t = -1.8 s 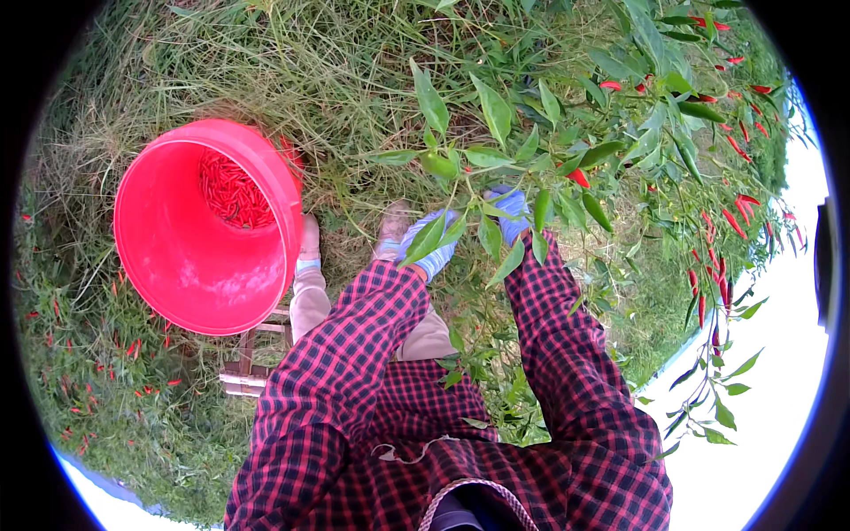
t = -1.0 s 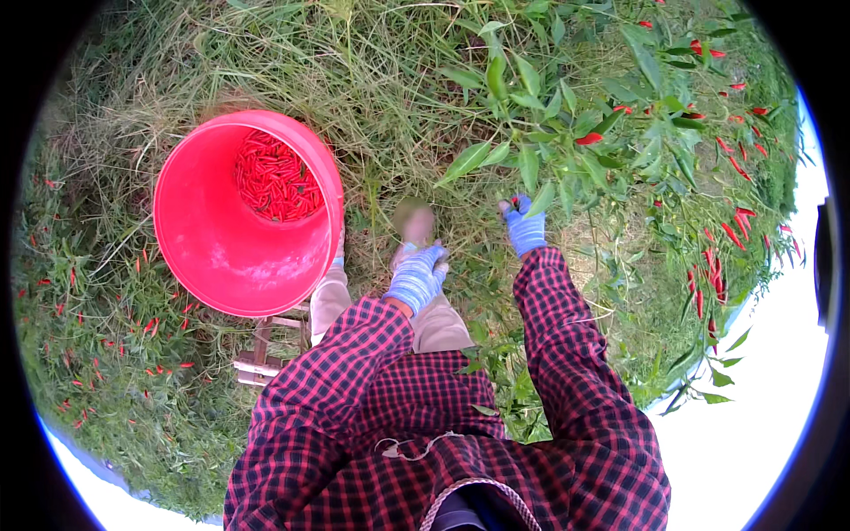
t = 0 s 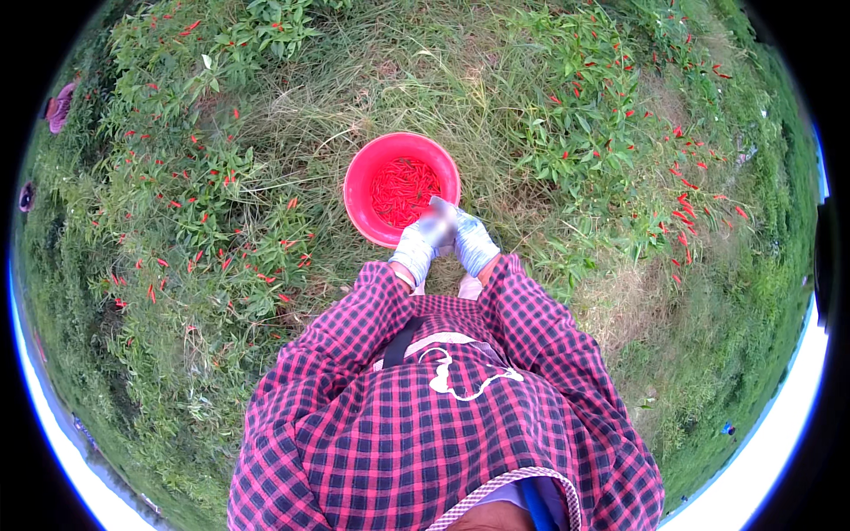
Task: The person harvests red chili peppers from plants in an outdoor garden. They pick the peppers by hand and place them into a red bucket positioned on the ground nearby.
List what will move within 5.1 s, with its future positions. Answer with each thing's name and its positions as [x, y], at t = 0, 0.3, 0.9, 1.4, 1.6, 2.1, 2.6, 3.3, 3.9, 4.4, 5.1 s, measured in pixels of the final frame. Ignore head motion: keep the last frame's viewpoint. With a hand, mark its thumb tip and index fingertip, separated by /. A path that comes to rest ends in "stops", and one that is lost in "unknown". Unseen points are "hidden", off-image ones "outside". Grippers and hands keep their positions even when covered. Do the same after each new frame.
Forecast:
handful of red chili peppers: hidden hidden hidden [539, 176] [549, 185] [557, 191] hidden hidden hidden [573, 190] [605, 194]
left hand: [444, 223]/[448, 221] [437, 224]/[441, 224] [469, 173]/[466, 154] [518, 185]/[516, 175] [535, 193]/[536, 181] [540, 200]/[541, 189] [519, 209]/[519, 199] [587, 175]/[568, 164] [549, 187]/[551, 185] [552, 211]/[553, 204] [548, 197]/[550, 192]
right hand: [447, 202]/[433, 200] [451, 201]/[427, 204] [589, 264]/[589, 260] [553, 172]/[548, 165] [557, 188]/[555, 174] [557, 195]/[562, 187] [577, 174]/[577, 173] [560, 188]/[559, 189] [605, 179]/[601, 174] [571, 196]/[571, 189] [612, 181]/[609, 177]

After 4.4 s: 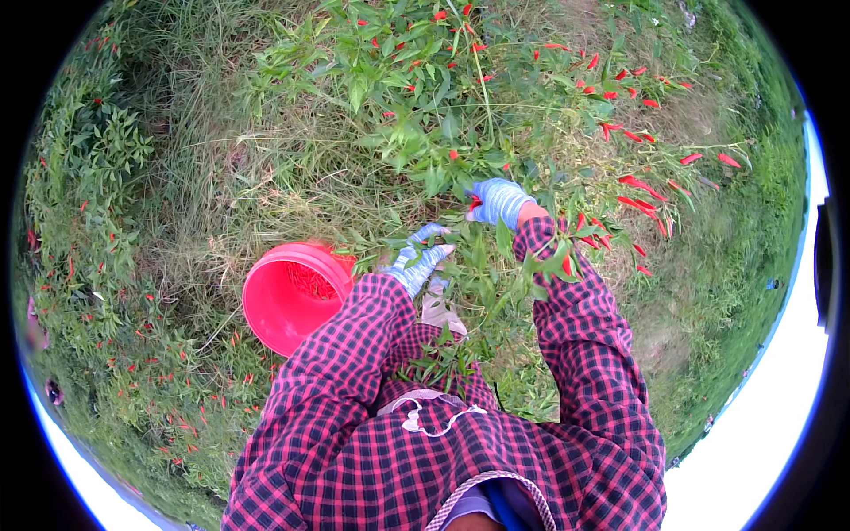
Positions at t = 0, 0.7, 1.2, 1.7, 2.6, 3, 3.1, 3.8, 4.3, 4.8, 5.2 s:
handful of red chili peppers: [474, 202] [516, 192] [514, 166] [459, 163] [480, 293] [583, 255] [584, 238] [570, 253] [572, 279] [530, 244] [547, 260]
left hand: [450, 250]/[451, 237] [436, 241]/[437, 232] [437, 236]/[434, 224] [445, 238]/[443, 228] [438, 201]/[431, 187] [534, 202]/[518, 176] [542, 218]/[522, 196] [510, 236]/[509, 213] [509, 232]/[508, 212] [492, 220]/[500, 212] [470, 212]/[476, 209]
right hand: [470, 216]/[471, 201] [520, 170]/[514, 164] [513, 140]/[504, 149] [456, 172]/[449, 155] [472, 272]/[460, 271] [575, 249]/[578, 238] [576, 228]/[588, 216] [561, 248]/[557, 236] [586, 250]/[574, 259] [525, 242]/[523, 230] [539, 226]/[518, 238]

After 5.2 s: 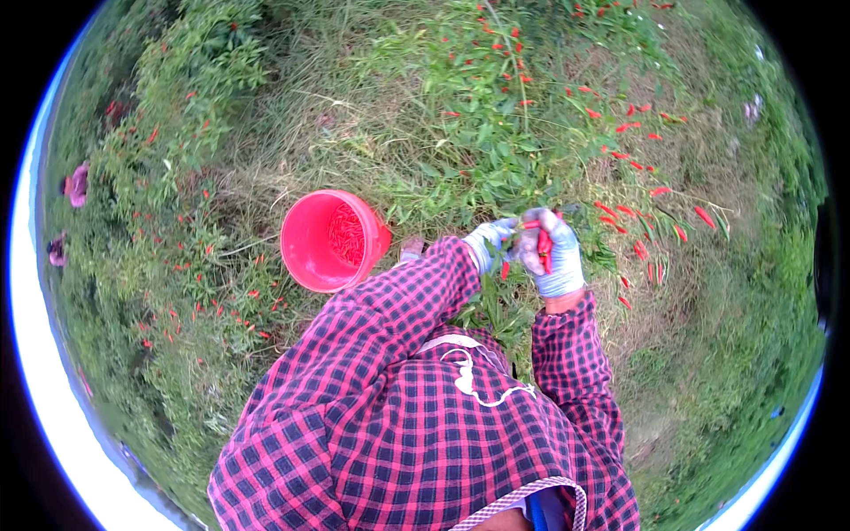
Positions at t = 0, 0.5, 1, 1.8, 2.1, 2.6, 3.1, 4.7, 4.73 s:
handful of red chili peppers: [545, 247] [579, 236] [526, 237] [539, 226] [566, 237] [545, 233] [535, 247] [608, 211] [612, 212]
left hand: [503, 217]/[509, 217] [515, 214]/[523, 209] [513, 218]/[524, 212] [513, 227]/[525, 217] [514, 223]/[524, 219] [522, 230]/[533, 226] [530, 234]/[539, 228] [559, 234]/[559, 232] [570, 227]/[565, 229]
right hand: [543, 215]/[525, 222] [550, 232]/[552, 217] [527, 244]/[527, 226] [534, 225]/[534, 220] [573, 214]/[562, 222] [538, 227]/[537, 227] [532, 243]/[533, 243] [602, 201]/[614, 209] [605, 202]/[617, 209]

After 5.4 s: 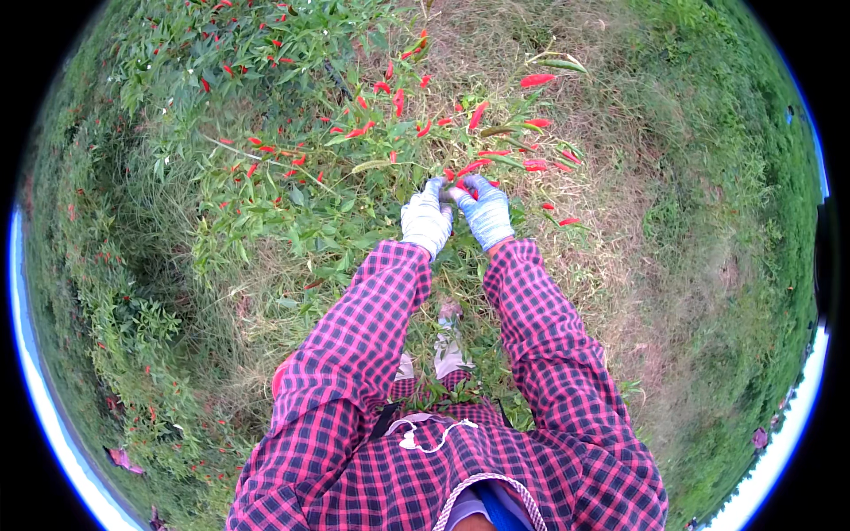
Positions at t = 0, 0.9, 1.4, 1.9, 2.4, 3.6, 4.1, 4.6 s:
handful of red chili peppers: [466, 189] [482, 228] [484, 244] [502, 265] [494, 206] [484, 224] [391, 277] hidden
left hand: [447, 211]/[442, 187] [456, 216]/[450, 205] [448, 216]/[445, 208] [441, 212]/[437, 203] [439, 220]/[440, 210] [446, 223]/[447, 213] [443, 301]/[425, 266] [399, 285]/[398, 265]
right hand: [455, 191]/[463, 185] [480, 202]/[475, 211] [480, 212]/[480, 216] [508, 239]/[501, 238] [474, 211]/[490, 200] [478, 196]/[482, 200] [369, 245]/[369, 259] [334, 332]/[333, 316]

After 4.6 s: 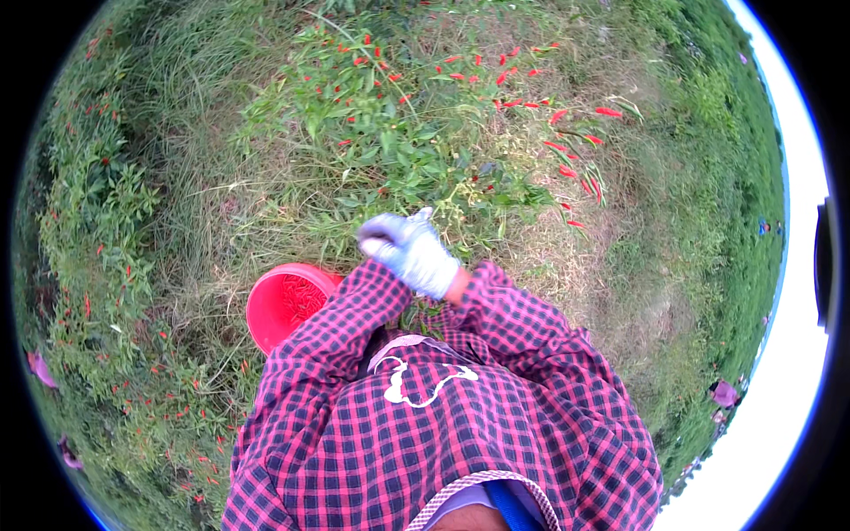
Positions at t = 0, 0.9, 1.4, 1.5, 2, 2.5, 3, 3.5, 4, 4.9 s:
handful of red chili peppers: hidden [562, 218] [541, 231] [532, 234] [551, 224] [533, 218] [566, 218] [541, 181] [544, 210] [547, 202]
left hand: [414, 234]/[417, 216] [480, 227]/[504, 197] [518, 217]/[521, 223] [517, 225]/[522, 228] [500, 235]/[491, 241] [499, 231]/[494, 231] [494, 233]/[490, 234] [503, 232]/[494, 230] [518, 179]/[518, 170] [512, 189]/[519, 186]
right hand: [371, 245]/[369, 232] [557, 223]/[561, 215] [535, 230]/[537, 224] [531, 233]/[533, 229] [545, 226]/[542, 217] [540, 212]/[535, 217] [572, 206]/[568, 213] [534, 175]/[533, 176] [551, 194]/[544, 193] [558, 192]/[551, 198]

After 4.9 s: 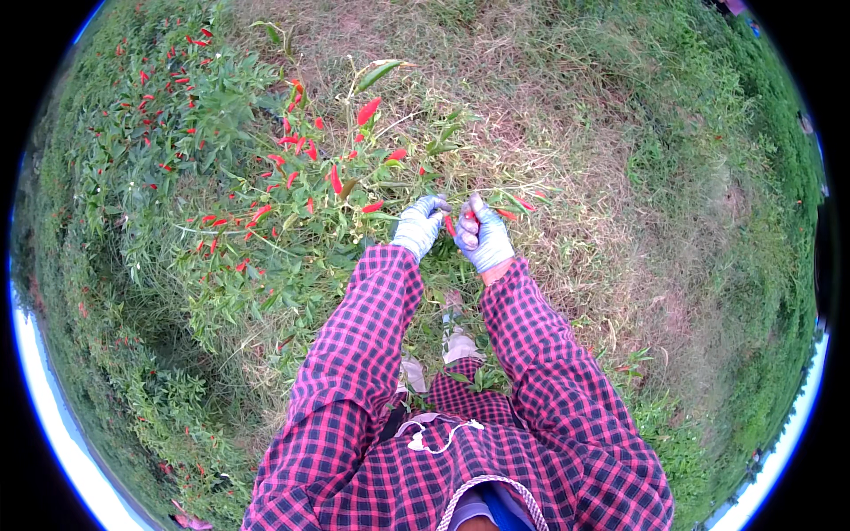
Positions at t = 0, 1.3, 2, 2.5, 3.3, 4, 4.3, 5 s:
handful of red chili peppers: [470, 219] [499, 243] [497, 226] [501, 216] [510, 217] [470, 170] [422, 166] [453, 231]
left hand: [438, 218]/[444, 209] [443, 201]/[430, 195] [431, 206]/[422, 200] [432, 214]/[424, 212] [420, 213]/[417, 212] [465, 230]/[453, 210] [452, 238]/[452, 235] [439, 246]/[428, 235]
right hand: [477, 198]/[472, 212] [505, 216]/[497, 224] [474, 217]/[483, 212] [480, 201]/[481, 212] [492, 213]/[489, 205] [448, 169]/[454, 165] [401, 176]/[424, 167] [443, 209]/[441, 215]

